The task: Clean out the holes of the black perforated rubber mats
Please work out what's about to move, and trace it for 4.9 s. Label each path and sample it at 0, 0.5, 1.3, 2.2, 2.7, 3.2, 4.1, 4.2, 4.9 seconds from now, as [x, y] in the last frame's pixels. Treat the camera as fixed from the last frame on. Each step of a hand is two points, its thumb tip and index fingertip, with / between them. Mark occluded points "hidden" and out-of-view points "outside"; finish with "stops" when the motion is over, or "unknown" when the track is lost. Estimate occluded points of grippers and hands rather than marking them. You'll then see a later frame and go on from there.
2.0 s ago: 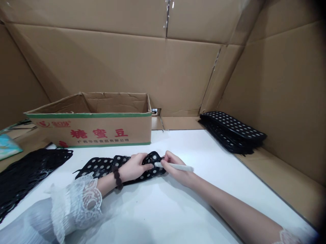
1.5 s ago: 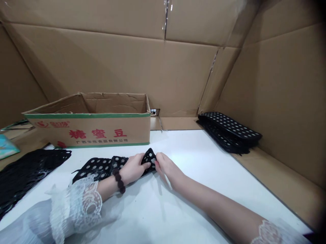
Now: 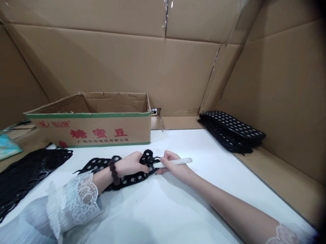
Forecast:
white craft knife: [173, 163] [169, 172] [172, 166] [182, 161] [180, 160] [168, 175] [176, 163] [180, 162] [177, 164]
left hand: [150, 169]/[146, 170] [150, 168]/[146, 169] [151, 157]/[153, 153] [153, 156]/[151, 162] [153, 157]/[153, 163] [152, 158]/[151, 164] [157, 164]/[156, 164] [156, 162]/[156, 164] [154, 162]/[154, 165]
right hand: [161, 157]/[166, 162] [157, 167]/[162, 169] [162, 163]/[166, 166] [168, 151]/[172, 158] [166, 153]/[171, 159] [158, 160]/[160, 162] [164, 156]/[169, 162] [166, 154]/[171, 160] [165, 157]/[169, 162]

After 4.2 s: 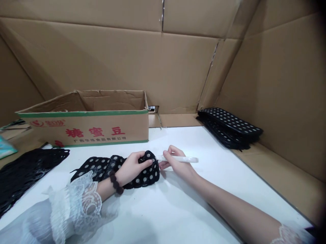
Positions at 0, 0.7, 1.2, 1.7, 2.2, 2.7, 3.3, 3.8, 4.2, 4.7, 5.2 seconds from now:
white craft knife: [178, 159] [175, 162] [171, 159] [178, 156] [171, 151] [170, 150] [170, 162] [161, 169] [171, 155] stops
left hand: [154, 160]/[154, 162] [152, 160]/[152, 163] [153, 161]/[152, 164] [153, 160]/[153, 162] [153, 162]/[153, 164] [153, 162]/[152, 164] [153, 163]/[152, 165] [154, 161]/[155, 162] [152, 159]/[152, 160] [150, 160]/[146, 160] [150, 164]/[148, 165]
right hand: [164, 151]/[168, 157] [163, 155]/[167, 159] [159, 153]/[164, 159] [163, 152]/[164, 153] [162, 154]/[162, 157] [160, 152]/[161, 156] [158, 161]/[160, 164] [156, 157]/[157, 160] [159, 153]/[163, 158] [159, 157]/[162, 161] [158, 154]/[163, 159]

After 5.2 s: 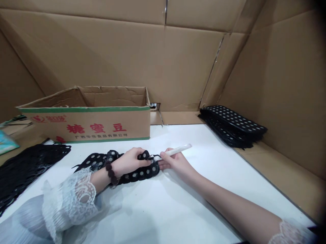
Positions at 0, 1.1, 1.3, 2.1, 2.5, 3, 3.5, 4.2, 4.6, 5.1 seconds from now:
white craft knife: [173, 151] [161, 164] [164, 159] [172, 152] [167, 164] [161, 165] [180, 147] [176, 148] stops
left hand: [152, 161]/[150, 162] [151, 159]/[148, 162] [151, 159]/[150, 161] [153, 162]/[150, 163] [152, 160]/[149, 163] [155, 161]/[153, 163] [154, 159]/[151, 156] [157, 161]/[158, 158] [141, 142]/[142, 147] [158, 165]/[161, 164]
right hand: [160, 152]/[165, 157] [157, 157]/[158, 158] [157, 154]/[159, 157] [160, 155]/[164, 159] [156, 160]/[157, 162] [156, 155]/[158, 157] [182, 144]/[178, 143] [159, 164]/[162, 170] [159, 162]/[163, 167] [157, 160]/[161, 167]

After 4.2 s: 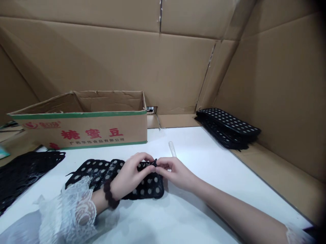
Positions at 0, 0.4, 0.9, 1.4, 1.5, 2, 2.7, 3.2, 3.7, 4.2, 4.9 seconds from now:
black perforated rubber mat: [115, 178] [116, 177] [114, 177] [117, 178] [116, 178] [117, 177] [116, 176] [117, 176] [117, 176] [117, 176] [123, 176]
small black rubber cutouts: hidden [141, 153] [138, 151] [136, 150] [146, 159] [151, 169] [146, 162] [153, 171] [149, 167] [153, 171] hidden
left hand: [154, 166]/[155, 163] [137, 147]/[139, 152] [156, 170]/[159, 169] [138, 152]/[140, 153] [145, 160]/[145, 161] [155, 172]/[154, 175] [143, 163]/[146, 163] [156, 176]/[157, 176] [148, 168]/[153, 168] [153, 172]/[156, 174] [122, 109]/[121, 108]
right hand: [157, 169]/[159, 175] [156, 167]/[160, 171] [154, 165]/[159, 172] [158, 166]/[163, 171] [157, 168]/[161, 176] [156, 168]/[155, 179] [155, 165]/[155, 175] [160, 180]/[160, 178] [158, 178]/[159, 179] [156, 174]/[155, 178] [160, 162]/[161, 161]

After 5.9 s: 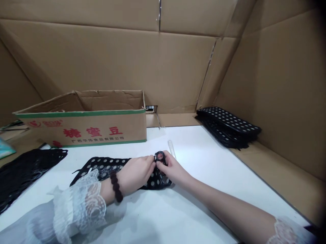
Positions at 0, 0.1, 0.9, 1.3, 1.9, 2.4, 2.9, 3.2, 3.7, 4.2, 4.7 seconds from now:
black perforated rubber mat: [123, 173] [123, 174] [121, 173] [125, 172] [122, 171] [123, 172] [131, 176] [130, 178] [132, 179] [126, 176] [127, 176]
small black rubber cutouts: hidden hidden hidden [134, 146] [150, 173] [102, 107] hidden hidden hidden hidden hidden
small black rubber cutouts: hidden hidden hidden hidden hidden hidden hidden hidden [133, 142] [150, 168] [150, 171]
left hand: [155, 164]/[152, 169] [156, 165]/[153, 169] [157, 170]/[153, 175] [138, 152]/[137, 156] [156, 174]/[152, 179] [106, 112]/[106, 108] [152, 155]/[148, 157] [157, 167]/[154, 165] [138, 144]/[139, 148] [150, 167]/[152, 168] [149, 172]/[151, 174]
right hand: [157, 162]/[159, 160] [157, 163]/[159, 160] [156, 163]/[158, 161] [158, 162]/[158, 159] [155, 170]/[155, 158] [157, 171]/[158, 163] [159, 167]/[160, 170] [156, 165]/[157, 170] [157, 164]/[160, 173] [155, 172]/[159, 172] [159, 180]/[159, 176]

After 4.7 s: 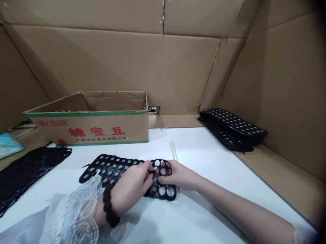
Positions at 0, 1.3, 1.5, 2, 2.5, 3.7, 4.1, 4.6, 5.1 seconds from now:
small black rubber cutouts: [151, 171] [148, 171] [148, 166] [145, 163] [147, 160] [152, 169] [111, 113] hidden hidden
left hand: [150, 173]/[152, 175] [147, 173]/[149, 171] [148, 168]/[150, 168] [148, 159]/[149, 164] [148, 156]/[147, 160] [156, 172]/[153, 169] [114, 116]/[110, 113] [147, 152]/[142, 154] [147, 170]/[144, 175]
right hand: [160, 181]/[159, 177] [159, 178]/[159, 172] [155, 172]/[157, 169] [158, 177]/[160, 166] [159, 175]/[160, 174] [155, 168]/[159, 174] [156, 173]/[161, 175] [158, 170]/[162, 175] [157, 173]/[159, 173]

